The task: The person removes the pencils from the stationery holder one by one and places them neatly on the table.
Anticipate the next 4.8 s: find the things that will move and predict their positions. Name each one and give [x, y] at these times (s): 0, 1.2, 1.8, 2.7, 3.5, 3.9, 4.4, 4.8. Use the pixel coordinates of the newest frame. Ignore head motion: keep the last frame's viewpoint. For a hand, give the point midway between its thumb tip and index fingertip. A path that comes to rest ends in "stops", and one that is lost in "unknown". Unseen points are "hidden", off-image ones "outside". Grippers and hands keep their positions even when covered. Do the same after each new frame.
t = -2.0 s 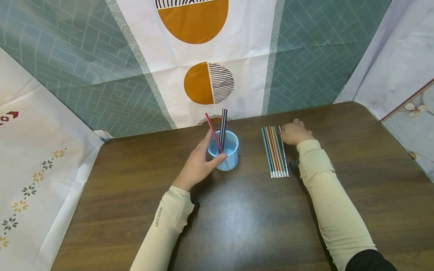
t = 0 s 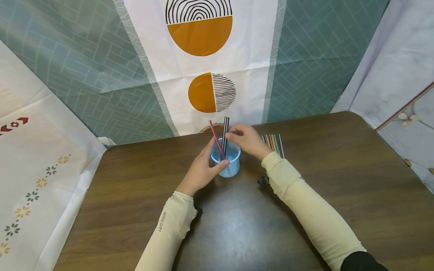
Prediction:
dark blue pencil: [226, 139] [274, 118] [286, 134] [291, 151] [295, 151] [295, 152] [294, 153] [294, 156]
right hand: [226, 136] [277, 110] [286, 122] [286, 139] [292, 141] [291, 143] stops

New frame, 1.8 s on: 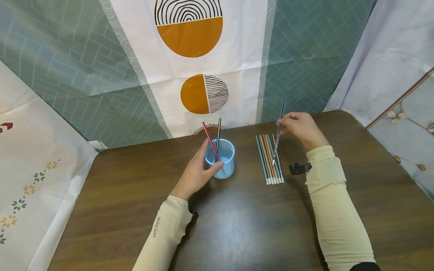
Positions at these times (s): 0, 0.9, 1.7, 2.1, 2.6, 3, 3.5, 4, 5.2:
dark blue pencil: [279, 134] [284, 151] [289, 151] [289, 152] [288, 153] [287, 156] [287, 156] [283, 158] [279, 158]
right hand: [278, 123] [280, 139] [285, 141] [285, 143] [284, 144] [285, 146] [285, 150] [284, 150] [277, 151]

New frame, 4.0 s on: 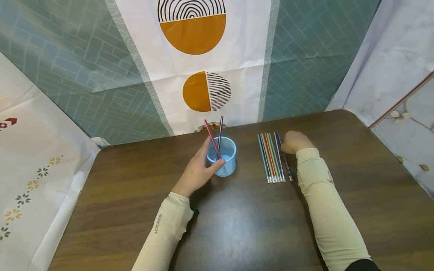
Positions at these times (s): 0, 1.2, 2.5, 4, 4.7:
right hand: [285, 149] [279, 150] [281, 148] [274, 121] [231, 128]

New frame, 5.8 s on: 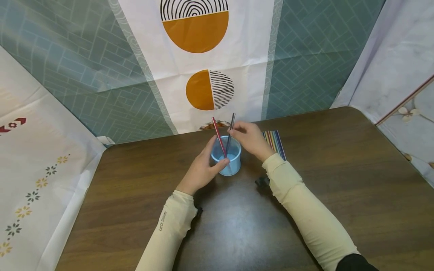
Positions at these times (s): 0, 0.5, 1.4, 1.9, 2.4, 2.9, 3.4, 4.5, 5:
black striped pencil: [229, 137] [235, 133] [247, 122] [254, 117] [261, 114] [273, 114] [287, 123] [291, 148] [295, 145]
right hand: [227, 132] [233, 126] [247, 116] [256, 110] [263, 105] [270, 106] [281, 113] [290, 139] [289, 139]

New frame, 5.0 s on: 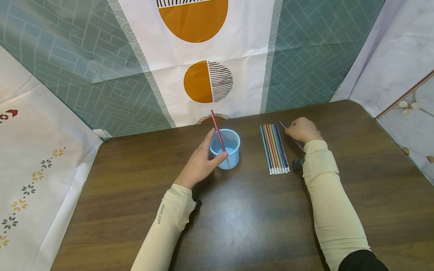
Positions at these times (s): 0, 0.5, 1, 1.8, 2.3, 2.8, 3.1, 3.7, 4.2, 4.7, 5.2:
black striped pencil: [294, 139] [292, 145] [290, 148] [291, 147] [289, 148] [285, 147] [285, 147] [280, 135] stops
right hand: [289, 133] [289, 135] [287, 136] [289, 135] [287, 136] [285, 133] [284, 133] [264, 124] [230, 125] [215, 129] [216, 126]

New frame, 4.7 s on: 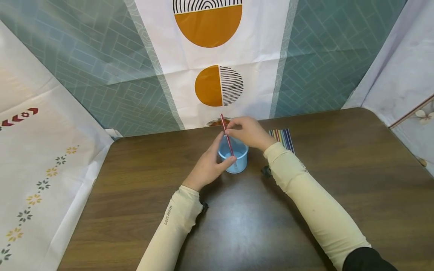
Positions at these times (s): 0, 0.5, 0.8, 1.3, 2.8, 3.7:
red pencil: [228, 136] [230, 135] [241, 124] [271, 113] [300, 147] hidden
right hand: [225, 132] [226, 129] [239, 116] [270, 101] [295, 136] unknown

